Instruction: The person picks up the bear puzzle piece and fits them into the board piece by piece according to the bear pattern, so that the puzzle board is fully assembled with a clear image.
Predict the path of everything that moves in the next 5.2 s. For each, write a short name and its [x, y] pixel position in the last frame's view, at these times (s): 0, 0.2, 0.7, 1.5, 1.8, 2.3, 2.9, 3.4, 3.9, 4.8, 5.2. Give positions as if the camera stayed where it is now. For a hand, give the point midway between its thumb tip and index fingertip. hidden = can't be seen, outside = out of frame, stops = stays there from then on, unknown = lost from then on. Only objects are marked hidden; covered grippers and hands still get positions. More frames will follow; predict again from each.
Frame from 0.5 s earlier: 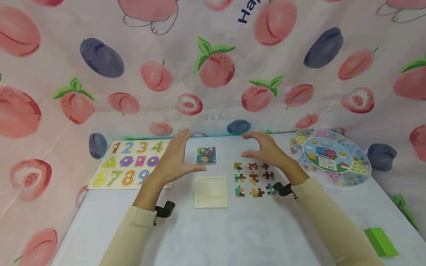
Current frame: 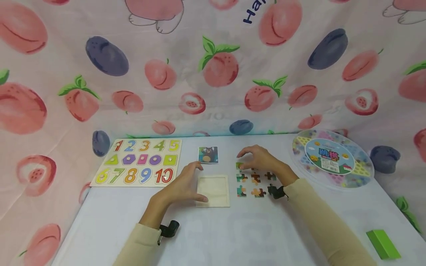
green corner puzzle piece: [239, 166] [239, 166] [239, 166] [238, 166] [234, 165] [219, 172] [208, 182] [203, 181] stops
left hand: [207, 183] [206, 192] [203, 198] stops
right hand: [240, 162] [239, 166] [238, 168] [237, 168] [234, 166] [222, 172] [210, 183] [205, 182] [205, 182] [218, 170] [240, 160]

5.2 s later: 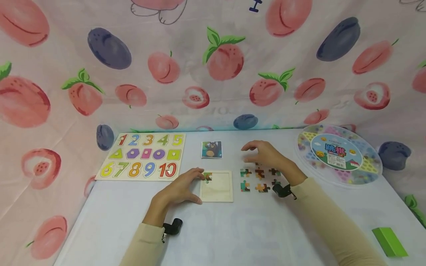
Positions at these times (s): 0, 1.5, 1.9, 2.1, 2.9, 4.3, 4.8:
bear face puzzle piece: hidden [259, 161] [259, 161] [259, 162] [242, 162] [216, 175] [215, 177]
right hand: [244, 155] [258, 163] [258, 163] [258, 162] [240, 164] [215, 177] [216, 178]

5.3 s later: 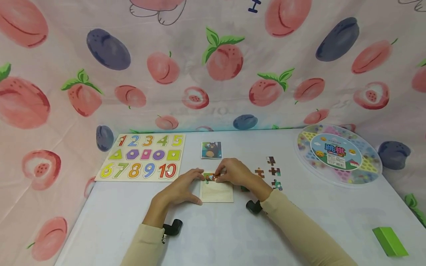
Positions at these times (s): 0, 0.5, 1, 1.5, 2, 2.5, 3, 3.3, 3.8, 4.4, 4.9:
dark corner puzzle piece: [271, 160] [271, 160] [271, 160] [271, 160] [271, 160] [271, 159] [271, 159] [272, 159] [271, 158] [267, 156] [254, 156]
right hand: [216, 178] [217, 178] [216, 178] [228, 164] [261, 149] [269, 157] [269, 160] [270, 161] [270, 161] [265, 158] [253, 157]

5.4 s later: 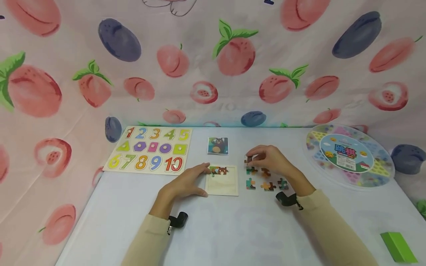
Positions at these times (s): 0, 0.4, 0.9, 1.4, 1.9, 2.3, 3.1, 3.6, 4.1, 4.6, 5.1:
dark corner puzzle piece: [249, 159] [238, 166] [231, 170] stops
right hand: [249, 160] [239, 165] [231, 171] [230, 171] [230, 172] [230, 173] [233, 170] [250, 158] [252, 168] [252, 173] [252, 173]

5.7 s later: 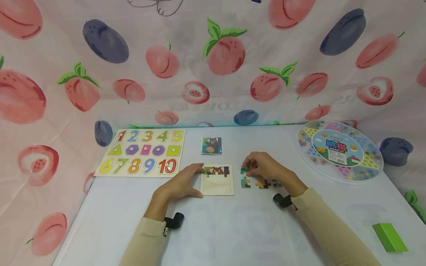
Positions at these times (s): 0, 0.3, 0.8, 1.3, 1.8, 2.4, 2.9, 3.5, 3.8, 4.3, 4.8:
teal edge puzzle piece: [245, 171] [244, 169] [239, 166] [225, 171] [214, 175] [208, 178] stops
right hand: [246, 172] [245, 171] [240, 167] [227, 169] [218, 175] [211, 179] [209, 179] [210, 179] [210, 180] [210, 176] [225, 159]

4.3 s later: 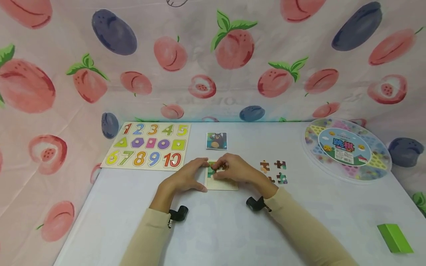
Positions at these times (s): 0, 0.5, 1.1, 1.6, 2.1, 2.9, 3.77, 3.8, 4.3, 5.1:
bear belly puzzle piece: [264, 166] [264, 166] [264, 166] [264, 166] [264, 165] [264, 167] [257, 162] [256, 162] [244, 165] [222, 170]
right hand: [215, 172] [230, 154] [259, 152] [266, 163] [264, 166] [264, 167] [257, 163] [256, 163] [244, 165] [222, 172]

